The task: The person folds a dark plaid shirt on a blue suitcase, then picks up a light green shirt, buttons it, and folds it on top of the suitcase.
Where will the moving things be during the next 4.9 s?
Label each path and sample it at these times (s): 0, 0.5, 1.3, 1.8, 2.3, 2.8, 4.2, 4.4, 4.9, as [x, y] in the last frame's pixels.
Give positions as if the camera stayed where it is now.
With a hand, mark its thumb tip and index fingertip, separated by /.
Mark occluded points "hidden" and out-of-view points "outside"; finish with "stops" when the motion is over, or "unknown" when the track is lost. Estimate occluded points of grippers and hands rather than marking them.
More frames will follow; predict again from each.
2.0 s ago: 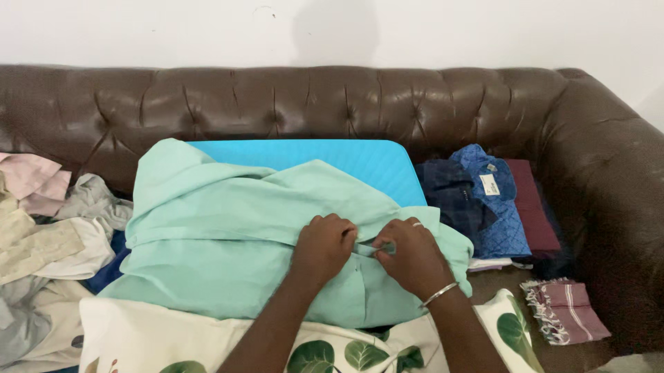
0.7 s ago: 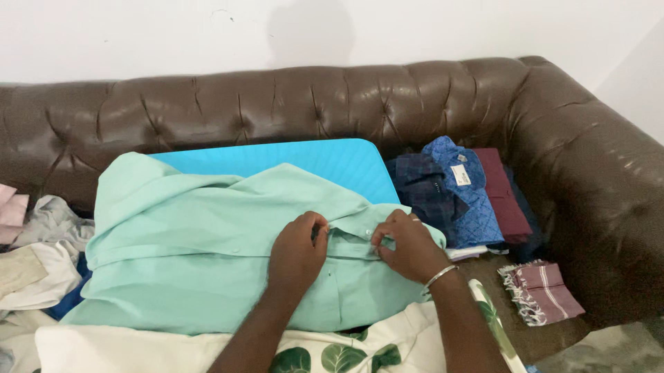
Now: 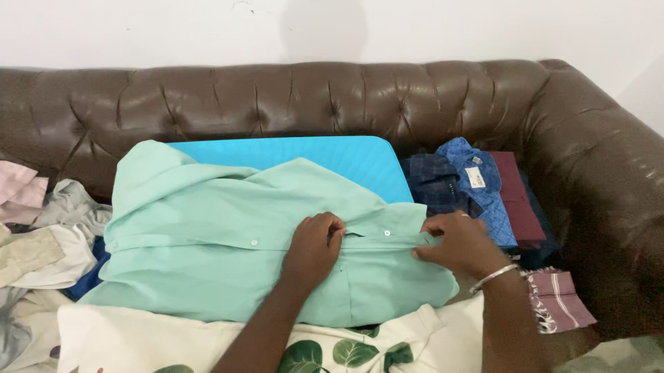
left hand: [340, 233]/[339, 231] [340, 232]/[338, 232] [338, 221]/[336, 222] [357, 217]/[354, 224] [350, 226]/[345, 235] [352, 236]/[351, 235] [305, 225]/[294, 238] [312, 231]/[301, 242] [314, 244]/[313, 245]
right hand: [417, 256]/[424, 237] [398, 222]/[402, 210] [367, 251]/[366, 245] [360, 244]/[360, 239] [358, 235]/[360, 226] [355, 233]/[357, 227] [333, 251]/[333, 240] [335, 253]/[335, 250] [331, 249]/[332, 239]

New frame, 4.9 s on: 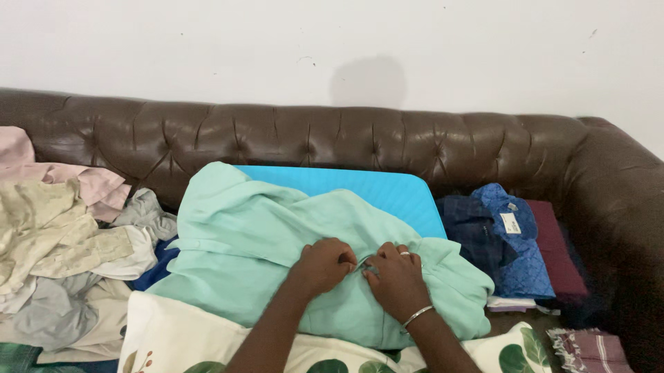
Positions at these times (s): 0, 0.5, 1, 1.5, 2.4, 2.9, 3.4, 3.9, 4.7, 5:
left hand: [350, 268]/[350, 269] [350, 242]/[347, 245] [350, 248]/[348, 249] [352, 253]/[351, 252] [347, 253]/[349, 249] [352, 263]/[351, 255] [356, 265]/[348, 264] [349, 267]/[341, 262] [355, 268]/[345, 264] [350, 275]/[343, 272]
right hand: [366, 275]/[367, 266] [363, 268]/[364, 265] [354, 268]/[353, 260] [354, 266]/[352, 260] [352, 265]/[352, 257] [359, 263]/[357, 257] [361, 263]/[360, 266] [364, 259]/[363, 264] [363, 257]/[361, 260] [363, 257]/[363, 259]

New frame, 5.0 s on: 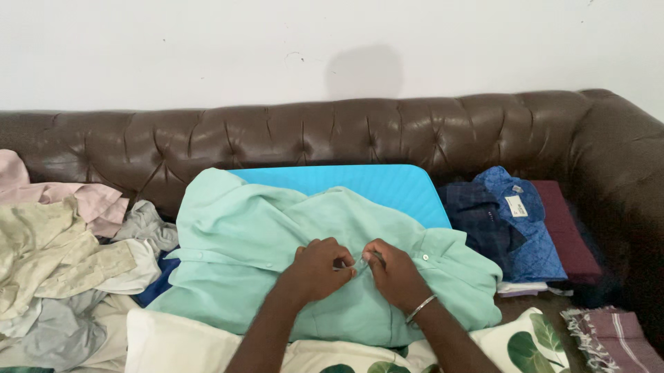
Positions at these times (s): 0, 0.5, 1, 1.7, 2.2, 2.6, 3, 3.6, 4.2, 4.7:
left hand: [353, 274]/[346, 272] [340, 274]/[324, 277] [335, 295]/[338, 288] [314, 286]/[313, 277] [321, 263]/[320, 261] [329, 264]/[322, 270] [325, 261]/[327, 268] [331, 267]/[328, 271] [331, 263]/[328, 268] [335, 262]/[334, 261]
right hand: [365, 255]/[366, 256] [364, 257]/[365, 262] [368, 258]/[367, 260] [328, 301]/[337, 295] [329, 297]/[329, 291] [334, 274]/[333, 265] [337, 271]/[337, 265] [339, 266]/[341, 267] [339, 271]/[345, 265] [343, 270]/[346, 267]

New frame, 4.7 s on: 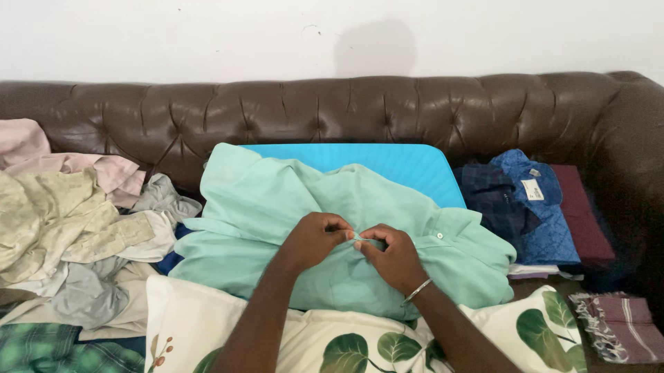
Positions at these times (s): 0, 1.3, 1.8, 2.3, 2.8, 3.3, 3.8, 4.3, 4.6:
left hand: [350, 236]/[349, 236] [350, 250]/[341, 245] [336, 231]/[327, 235] [321, 236]/[307, 237] [349, 231]/[344, 221] [344, 236]/[339, 227] [341, 233]/[339, 228] [341, 238]/[340, 229] [335, 230]/[335, 224]
right hand: [358, 246]/[361, 243] [455, 200]/[467, 200] [372, 240]/[370, 225] [420, 224]/[412, 215] [381, 232]/[385, 227] [380, 234]/[383, 238] [389, 231]/[389, 238] [384, 231]/[386, 228] [347, 244]/[347, 238]

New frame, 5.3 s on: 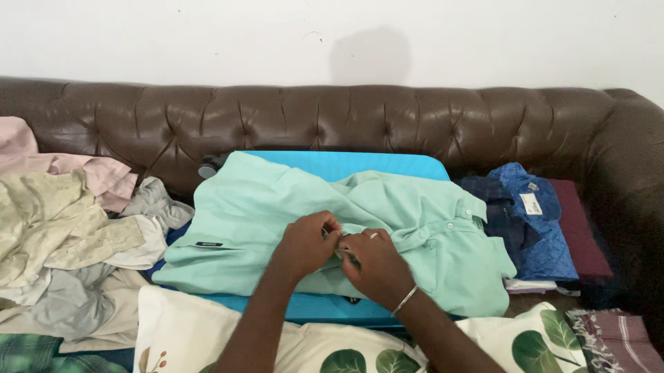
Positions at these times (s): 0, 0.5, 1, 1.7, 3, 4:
right hand: [346, 260]/[343, 251] [348, 248]/[347, 242] [352, 244]/[351, 241] [352, 241]/[353, 236] [350, 241]/[350, 235] [353, 241]/[353, 241]

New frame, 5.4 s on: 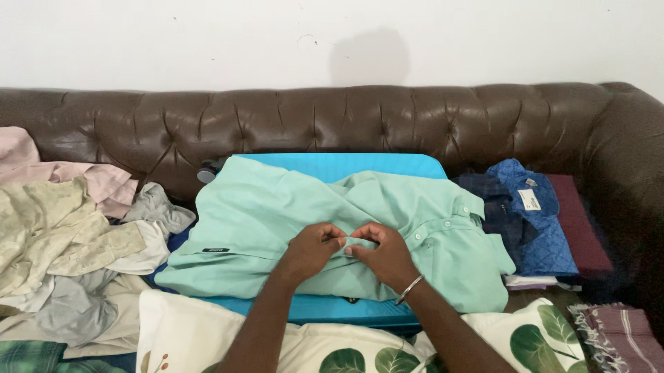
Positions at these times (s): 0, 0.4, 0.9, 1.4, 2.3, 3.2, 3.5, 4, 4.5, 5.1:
left hand: [342, 241]/[342, 240] [346, 254]/[342, 245] [343, 245]/[343, 234] [344, 244]/[343, 234] [348, 249]/[345, 237] [344, 250]/[341, 244] [352, 247]/[340, 241] [329, 241]/[330, 234] [297, 234]/[299, 226] [326, 249]/[317, 247]
right hand: [346, 251]/[351, 242] [353, 250]/[351, 244] [352, 249]/[353, 244] [351, 248]/[350, 242] [352, 246]/[354, 237] [359, 246]/[360, 250] [358, 241]/[357, 242] [354, 243]/[356, 242] [390, 236]/[389, 232] [337, 248]/[337, 242]

